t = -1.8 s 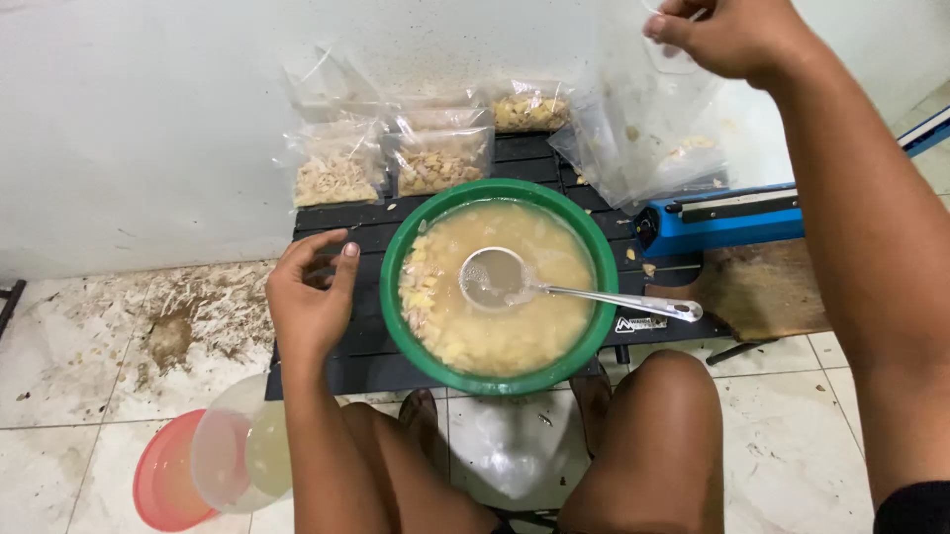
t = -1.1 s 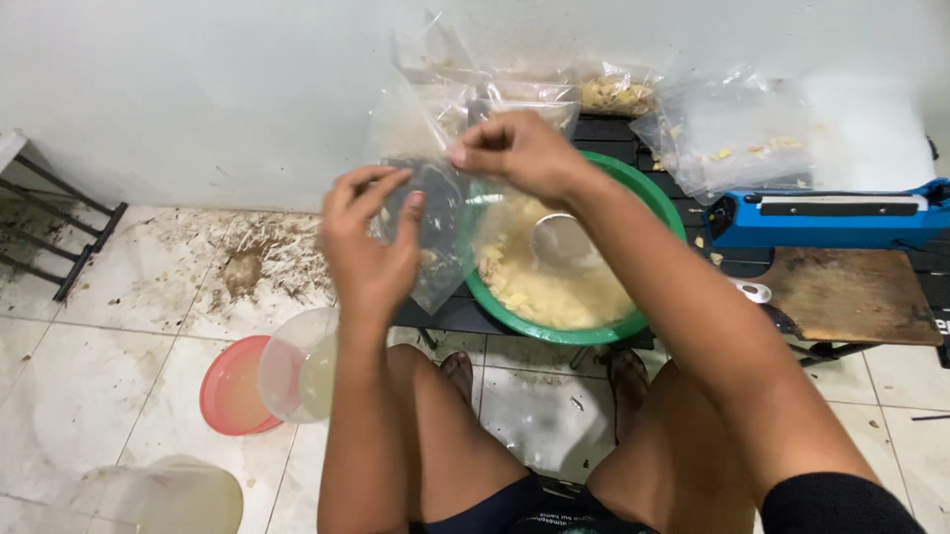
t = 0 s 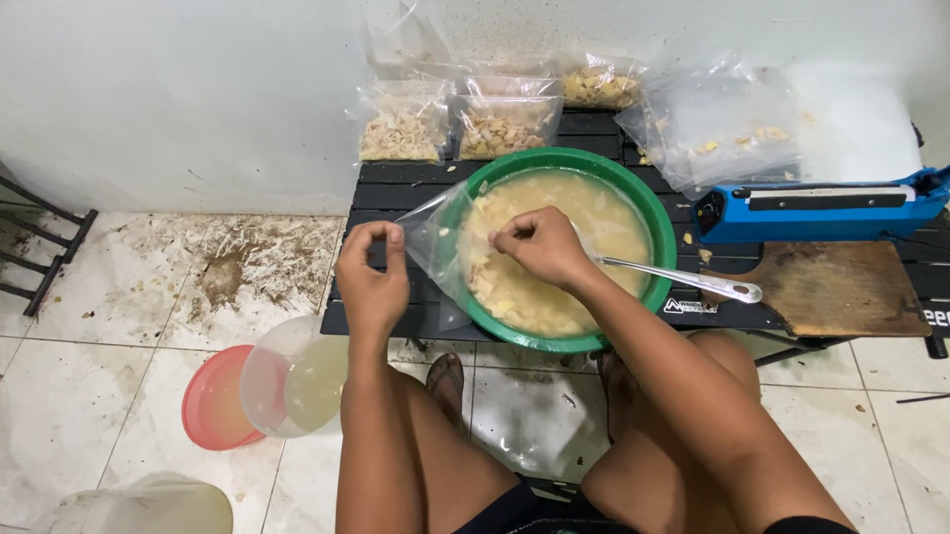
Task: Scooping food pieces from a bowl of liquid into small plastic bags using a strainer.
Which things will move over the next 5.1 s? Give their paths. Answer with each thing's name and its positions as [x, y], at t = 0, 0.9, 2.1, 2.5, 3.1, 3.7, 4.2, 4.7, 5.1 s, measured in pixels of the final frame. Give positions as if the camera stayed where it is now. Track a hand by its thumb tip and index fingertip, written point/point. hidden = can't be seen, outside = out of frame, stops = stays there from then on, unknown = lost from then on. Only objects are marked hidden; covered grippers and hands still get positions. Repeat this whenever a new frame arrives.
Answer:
empty clear plastic bag: [445, 249] [431, 225] [418, 238] [414, 219] [446, 195] [427, 216] [439, 221] [435, 238] [435, 251]
left hand: [393, 232]/[402, 236] [387, 206]/[393, 206] [380, 250]/[383, 246] [372, 241]/[370, 235] [419, 263]/[414, 253] [381, 265]/[382, 264] [390, 264]/[391, 265] [395, 260]/[392, 263] [392, 256]/[391, 230]
right hand: [494, 245]/[495, 249] [497, 264]/[506, 242] [457, 238]/[454, 230] [444, 263]/[452, 232] [436, 253]/[436, 237] [462, 270]/[458, 262] [479, 265]/[494, 238] [494, 235]/[497, 236] [476, 243]/[478, 244]

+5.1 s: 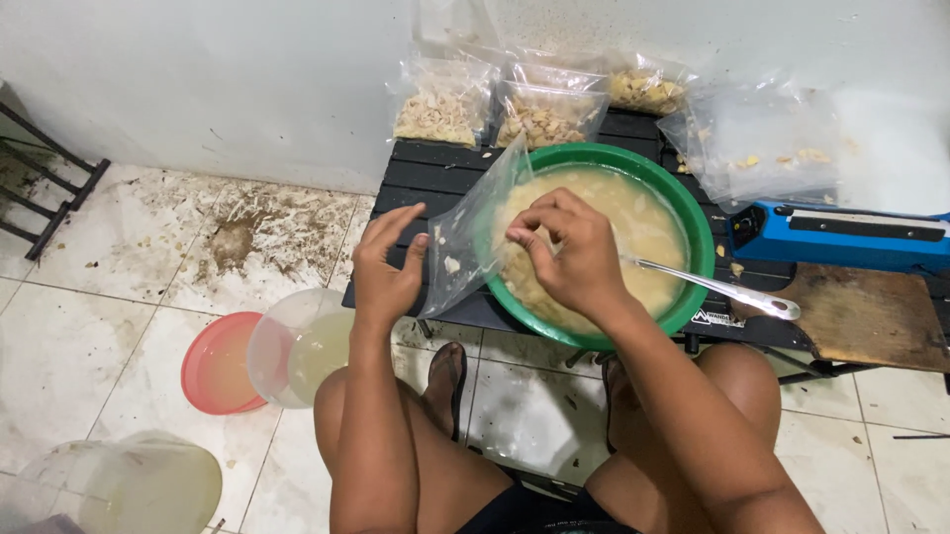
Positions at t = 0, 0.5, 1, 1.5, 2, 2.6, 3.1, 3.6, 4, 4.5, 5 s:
long-handled metal strainer: [641, 263] [641, 263] [641, 263] [654, 268] [715, 262] [670, 289] [662, 279] [647, 274] [643, 270] [649, 263] [653, 258]
scoop of pale yellow food slices: hidden hidden hidden hidden hidden hidden hidden [579, 263] [575, 257] [581, 252] [587, 244]
left hand: [422, 237]/[425, 209] [483, 215]/[488, 224] [461, 213]/[468, 214] [454, 204]/[460, 188] [445, 201]/[457, 146] [461, 201]/[470, 188] [454, 202]/[460, 179] [449, 198]/[460, 183] stops
right hand: [512, 230]/[515, 232] [501, 252]/[503, 251] [602, 246]/[607, 223] [721, 294]/[728, 297] [816, 281]/[816, 276] [746, 299]/[756, 297] [720, 300]/[737, 296] [699, 293]/[714, 287] [714, 304]/[707, 279] [718, 295]/[713, 276] [722, 292]/[720, 274]

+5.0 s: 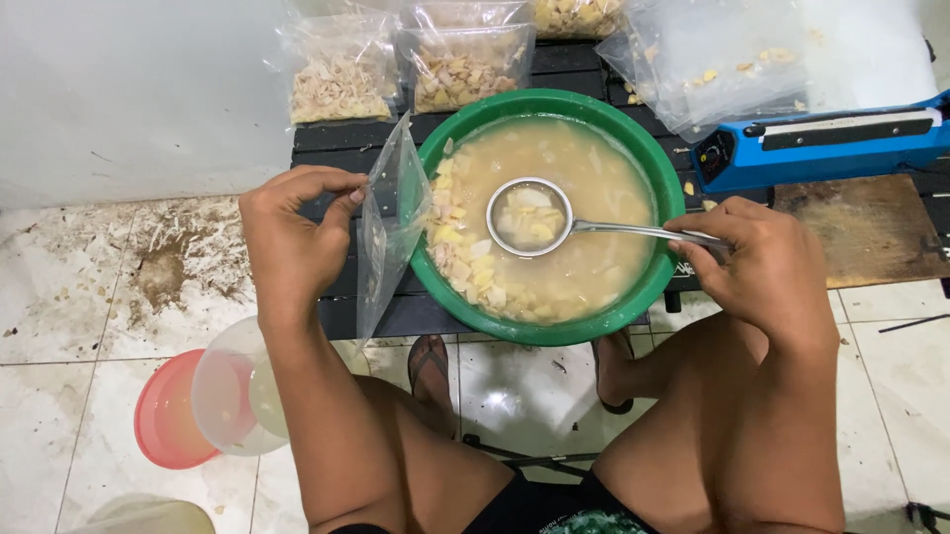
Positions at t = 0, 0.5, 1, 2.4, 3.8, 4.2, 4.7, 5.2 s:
long-handled metal strainer: [600, 227] [601, 227] [616, 177] [639, 158] [640, 155] [633, 164] [634, 167] [651, 149]
scoop of pale yellow food slices: [530, 220] [528, 218] [538, 149] [567, 113] [562, 105] [558, 119] [558, 132] [571, 97]
right hand: [683, 247]/[678, 227] [691, 246]/[680, 228] [719, 209]/[717, 181] [720, 204]/[728, 176] [712, 208]/[727, 176] [707, 205]/[718, 180] [713, 210]/[722, 182] [727, 207]/[742, 176]

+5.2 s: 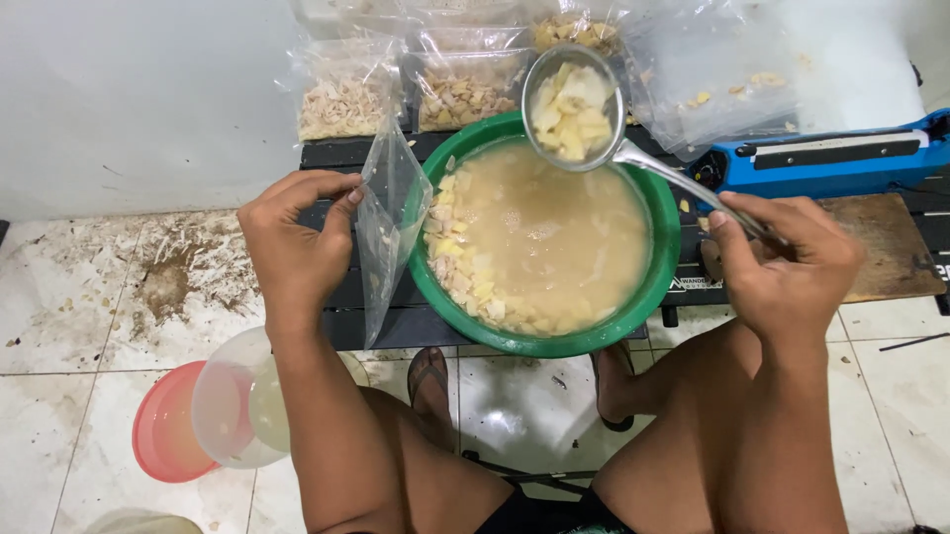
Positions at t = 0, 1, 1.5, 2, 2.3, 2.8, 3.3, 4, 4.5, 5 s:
long-handled metal strainer: [649, 163] [641, 167] [624, 188] [624, 189] [623, 193] [642, 165] [622, 192] [630, 186] [634, 175] [626, 184]
scoop of pale yellow food slices: [572, 113] [568, 124] [548, 154] [550, 157] [550, 166] [566, 116] [551, 163] [561, 157] [563, 126] [556, 149]
right hand: [722, 220]/[736, 190] [718, 219]/[732, 190] [700, 228]/[707, 203] [704, 226]/[712, 201] [701, 227]/[707, 203] [716, 222]/[728, 193] [697, 230]/[703, 205] [706, 226]/[714, 201] [705, 223]/[715, 197] [699, 231]/[707, 208]

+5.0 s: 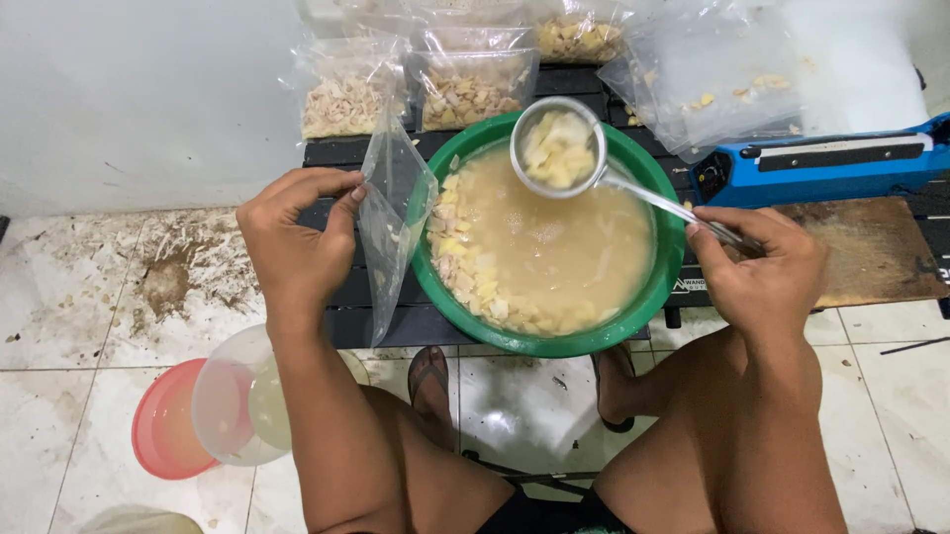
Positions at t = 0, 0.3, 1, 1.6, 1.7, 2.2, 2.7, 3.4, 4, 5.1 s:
long-handled metal strainer: [628, 185] [620, 204] [617, 210] [632, 191] [615, 213] [636, 175] [630, 184] [630, 200] [630, 202] [604, 202]
scoop of pale yellow food slices: [558, 150] [549, 175] [546, 185] [563, 157] [543, 190] [564, 126] [557, 146] [560, 171] [562, 171] [524, 173]

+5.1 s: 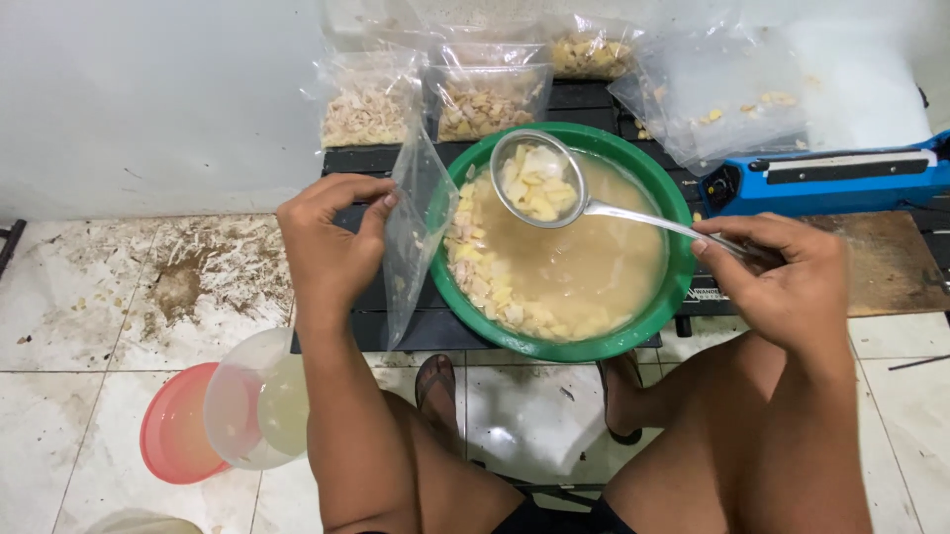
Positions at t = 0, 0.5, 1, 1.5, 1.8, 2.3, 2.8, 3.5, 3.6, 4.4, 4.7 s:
empty clear plastic bag: [417, 224] [408, 239] [397, 244] [403, 230] stops
long-handled metal strainer: [615, 212] [554, 141] [550, 135] [696, 102] [675, 184] [670, 204] [643, 225] [642, 226] [640, 223] [636, 230] [642, 192]
scoop of pale yellow food slices: [537, 182] [463, 165] [469, 171] [589, 81] [609, 135] [595, 167] [571, 195] [578, 190] [576, 190] [572, 198] [558, 162]
left hand: [385, 204]/[389, 185] [384, 206]/[386, 182] [376, 208]/[380, 188] [372, 208]/[376, 187] [370, 205]/[371, 184] [364, 205]/[366, 186] [365, 206]/[368, 187] stops
right hand: [701, 249]/[703, 223] [681, 117]/[668, 91] [672, 98]/[656, 83] [820, 133]/[818, 112] [750, 229]/[756, 212] [753, 245]/[760, 225] [725, 267]/[726, 242] [713, 268]/[715, 246] [715, 266]/[717, 245] [708, 267]/[711, 247] [732, 223]/[734, 207]

